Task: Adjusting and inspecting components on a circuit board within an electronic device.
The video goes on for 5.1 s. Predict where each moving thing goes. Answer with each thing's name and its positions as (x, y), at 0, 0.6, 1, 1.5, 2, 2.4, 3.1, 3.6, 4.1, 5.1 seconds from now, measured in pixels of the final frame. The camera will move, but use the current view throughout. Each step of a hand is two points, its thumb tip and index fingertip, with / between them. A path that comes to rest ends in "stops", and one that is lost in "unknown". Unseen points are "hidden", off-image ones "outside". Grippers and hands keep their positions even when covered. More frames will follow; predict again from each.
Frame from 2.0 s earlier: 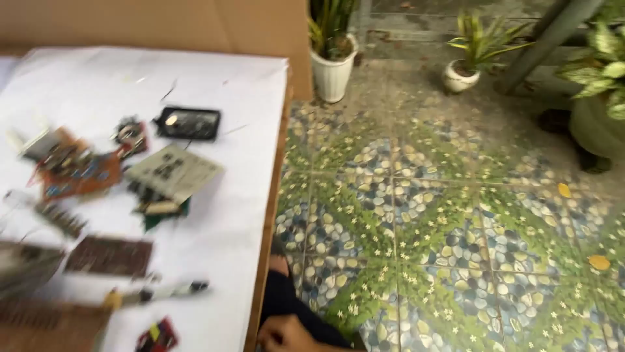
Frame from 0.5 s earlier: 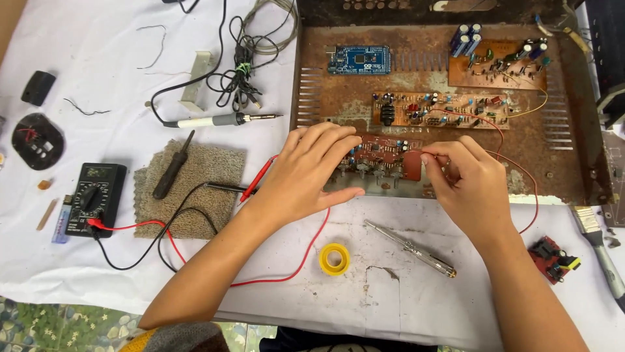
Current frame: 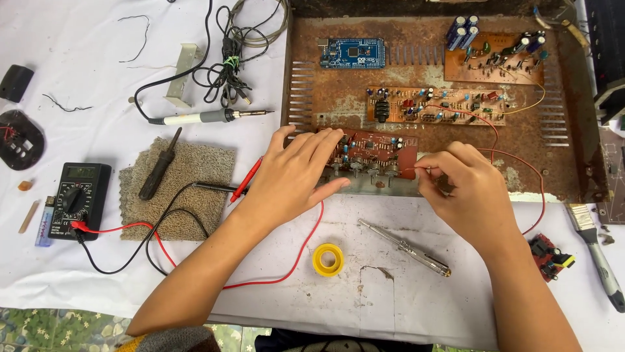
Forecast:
red circuit board with knobs: (367, 154) (368, 156) (369, 157) (382, 145) (359, 147) (357, 159) (363, 152) stops
thin red wire: (503, 153) (504, 154) (513, 159) (546, 165) (504, 157) (503, 158) (494, 153) (491, 149) (491, 157) (489, 155)
left hand: (349, 179)/(338, 130) (347, 177)/(339, 134) (347, 180)/(340, 135) (353, 168)/(354, 122) (334, 171)/(335, 130) (335, 179)/(330, 140) (340, 177)/(336, 137) (339, 176)/(338, 140) (353, 192)/(337, 137) (347, 193)/(338, 134)
right hand: (422, 170)/(418, 171) (425, 175)/(419, 175) (422, 179)/(417, 178) (442, 168)/(444, 170) (416, 168)/(416, 169) (427, 166)/(423, 163) (418, 170)/(414, 170) (417, 160)/(411, 158) (416, 153)/(418, 151) (415, 149)/(412, 147)

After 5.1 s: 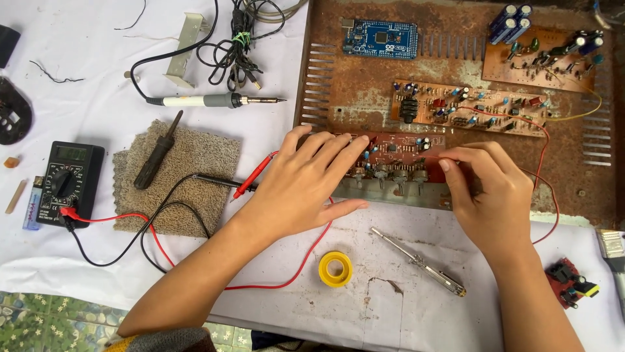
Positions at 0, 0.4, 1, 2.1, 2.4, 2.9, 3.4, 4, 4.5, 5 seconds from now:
left hand: (368, 203)/(364, 137) (361, 191)/(362, 138) (361, 199)/(362, 139) (365, 195)/(362, 139) stops
right hand: (447, 159)/(444, 156) (466, 164)/(465, 160) (459, 169)/(460, 172) (444, 167)/(441, 165) (443, 162)/(439, 159) (445, 159)/(437, 158) (439, 162)/(436, 160) stops

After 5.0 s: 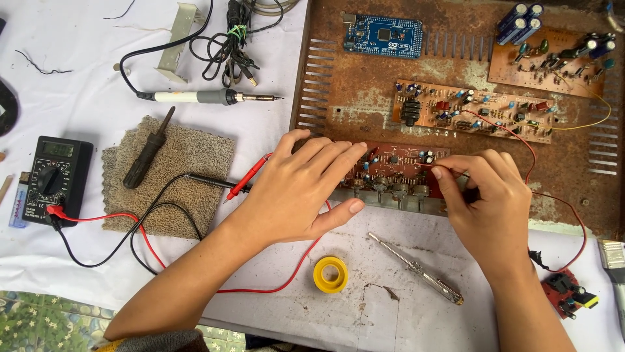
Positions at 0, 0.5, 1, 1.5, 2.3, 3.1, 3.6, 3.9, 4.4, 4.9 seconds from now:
thin red wire: (542, 194) (549, 190) (549, 190) (539, 186) (550, 192) (528, 190) (525, 189) (525, 187) (532, 185) (534, 182)
left hand: (363, 201)/(363, 147) (361, 194)/(362, 148) (361, 195)/(356, 158) (362, 195)/(355, 160) stops
right hand: (439, 166)/(439, 167) (448, 168)/(447, 165) (448, 167)/(445, 165) (444, 169)/(438, 168) (448, 170)/(440, 162) (428, 163)/(418, 170) (425, 165)/(418, 171) (426, 166)/(417, 170) (437, 158)/(426, 162) (429, 165)/(419, 165)

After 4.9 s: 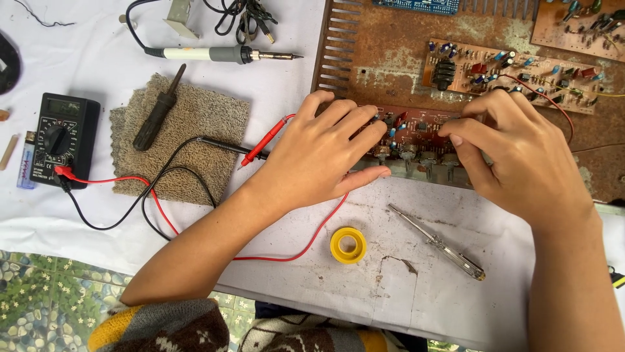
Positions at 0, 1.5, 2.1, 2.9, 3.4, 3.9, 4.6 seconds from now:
thin red wire: (578, 151) (513, 85) (516, 84) (517, 86) (516, 85) (516, 84) (533, 92)
right hand: (458, 132)/(446, 133) (468, 149)/(444, 139) (470, 138)/(449, 136) (480, 133)/(445, 136) (493, 127)/(446, 133) (474, 143)/(443, 134) (469, 137)/(469, 135)

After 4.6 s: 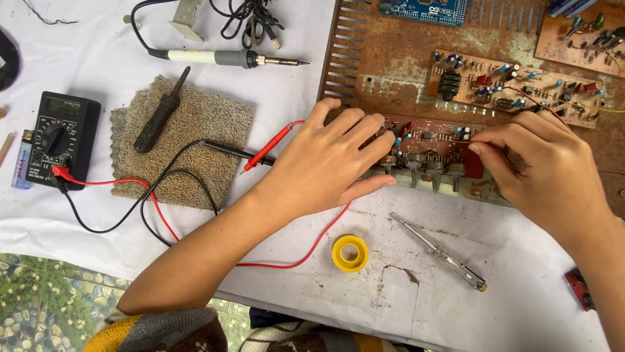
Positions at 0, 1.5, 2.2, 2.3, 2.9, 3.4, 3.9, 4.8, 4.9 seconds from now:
red circuit board with knobs: (422, 145) (421, 143) (425, 145) (425, 145) (426, 147) (427, 149) (434, 149) stops
thin red wire: (542, 106) (558, 119) (616, 194) (618, 195) (622, 194) outside (577, 211) stops
left hand: (395, 179)/(382, 139) (395, 179)/(391, 135) (395, 179)/(390, 134) (395, 179)/(390, 135) (396, 178)/(387, 138) (395, 176)/(389, 137) (447, 234)/(437, 198) (425, 212)/(407, 224) (431, 217)/(401, 226)
right hand: (477, 148)/(477, 146) (471, 141)/(478, 144) (498, 155)/(491, 155) (499, 155)/(490, 154) (507, 150)/(498, 147) (522, 155)/(510, 150) (467, 217)/(474, 219) (435, 230)/(437, 227) (433, 229)/(436, 228)

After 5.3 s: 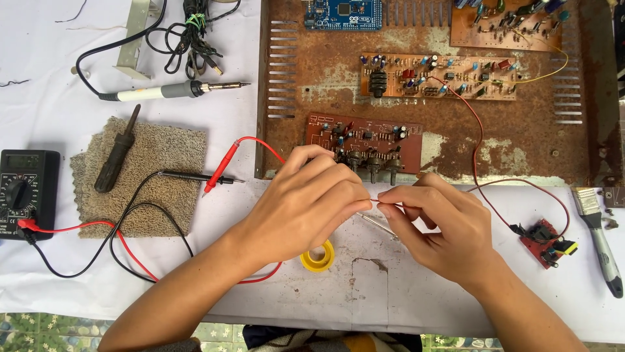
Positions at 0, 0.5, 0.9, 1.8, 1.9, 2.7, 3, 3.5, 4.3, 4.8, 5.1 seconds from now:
red circuit board with knobs: (364, 144) (364, 144) (364, 144) (364, 144) (364, 144) (366, 154) (368, 162) (375, 165) (382, 164) stops
thin red wire: (498, 180) (469, 105) (577, 159) (535, 179) (531, 176) (544, 195) (535, 195) (523, 182) (514, 162) (517, 161) (518, 168)
left hand: (371, 201)/(359, 198) (364, 187)/(364, 158) (356, 178)/(355, 141) (356, 179)/(350, 139) (356, 181)/(347, 133) (339, 181)/(350, 141) (349, 187)/(356, 146) (386, 212)/(379, 162) (397, 217)/(368, 165) stops
right hand: (385, 203)/(386, 200) (452, 122)/(489, 119) (474, 107)/(484, 111) (429, 176)/(436, 155) (432, 183)/(433, 168) (438, 154)/(452, 161) (424, 158)/(419, 157) (424, 158)/(419, 157) (415, 153)/(414, 156) (410, 147)/(418, 157) (407, 153)/(411, 155)

